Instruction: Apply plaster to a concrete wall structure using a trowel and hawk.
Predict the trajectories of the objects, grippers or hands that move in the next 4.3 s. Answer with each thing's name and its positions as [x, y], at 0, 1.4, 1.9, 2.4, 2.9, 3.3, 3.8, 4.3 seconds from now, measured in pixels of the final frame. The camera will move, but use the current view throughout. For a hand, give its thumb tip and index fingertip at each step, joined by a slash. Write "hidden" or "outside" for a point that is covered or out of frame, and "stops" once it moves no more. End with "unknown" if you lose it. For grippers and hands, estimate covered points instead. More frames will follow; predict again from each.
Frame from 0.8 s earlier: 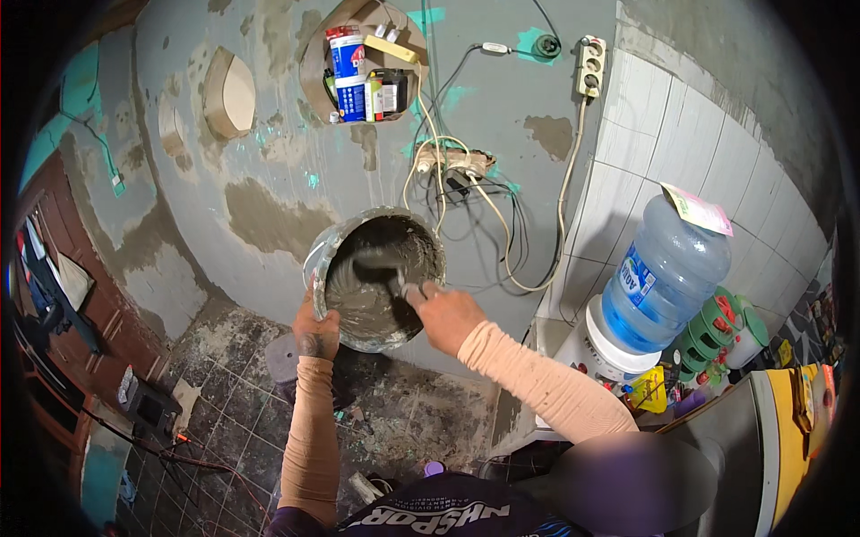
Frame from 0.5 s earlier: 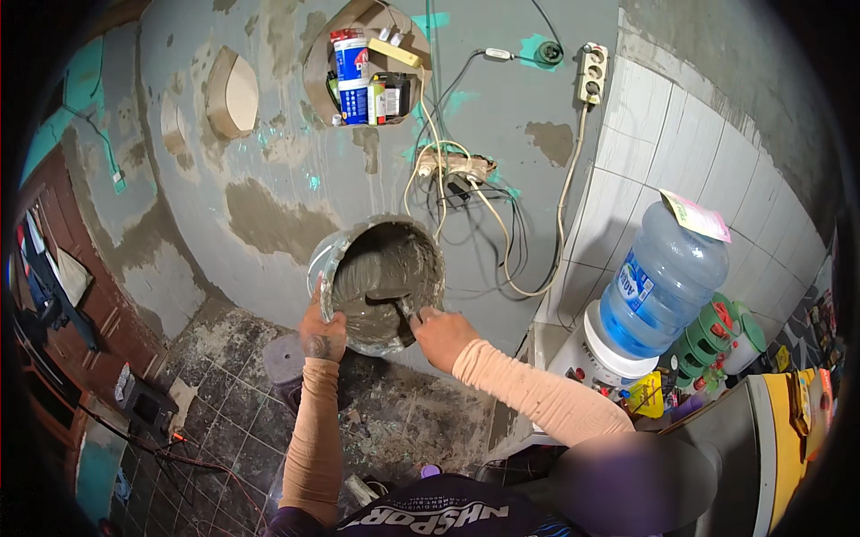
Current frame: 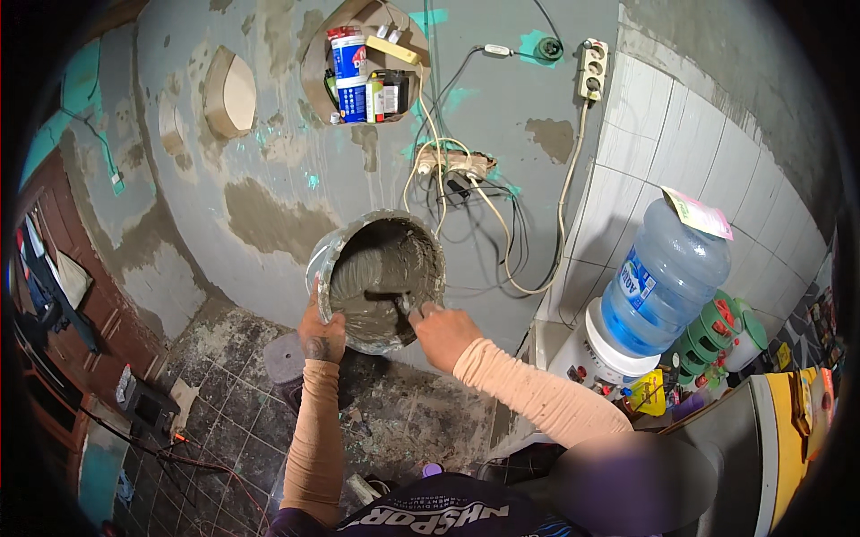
gray plaster bucket: [376, 282] [390, 321] [379, 314] [371, 315] [371, 322] [358, 332] [360, 346] [375, 423]
wooden-handled trowel: [395, 302] [407, 337] [395, 357] [390, 356] [388, 353] [388, 337] [389, 349] [389, 400]
left hand: [336, 315]/[319, 273] [353, 356]/[339, 315] [355, 364]/[349, 323] [345, 373]/[329, 335] [349, 369]/[329, 352] [345, 380]/[329, 363] [341, 388]/[324, 371] [371, 444]/[361, 437]
right hand: [428, 332]/[424, 319] [422, 346]/[424, 340] [401, 364]/[400, 359] [403, 360]/[395, 356] [414, 366]/[406, 360] [439, 371]/[430, 363] [446, 380]/[435, 370] [429, 417]/[421, 413]

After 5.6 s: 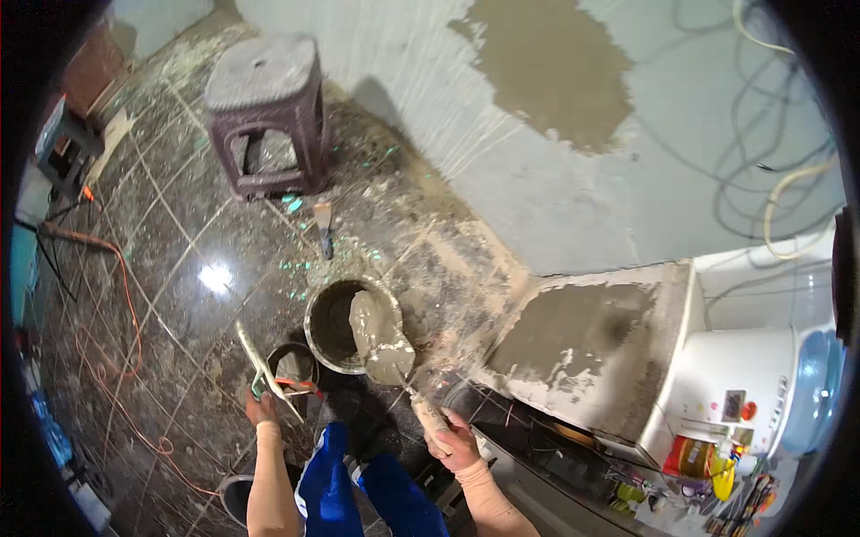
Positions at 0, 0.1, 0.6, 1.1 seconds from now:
wooden-handled trowel: [394, 361] [398, 367] [571, 439] [693, 485]
rectangular plastering hawk with green handle: [265, 369] [261, 366] [383, 338] [453, 370]
left hand: [255, 388]/[257, 382] [258, 388]/[260, 378] [340, 374]/[361, 367] [390, 404]/[417, 383]
right hand: [442, 432]/[429, 409] [452, 445]/[437, 419] outside/[596, 509] outside

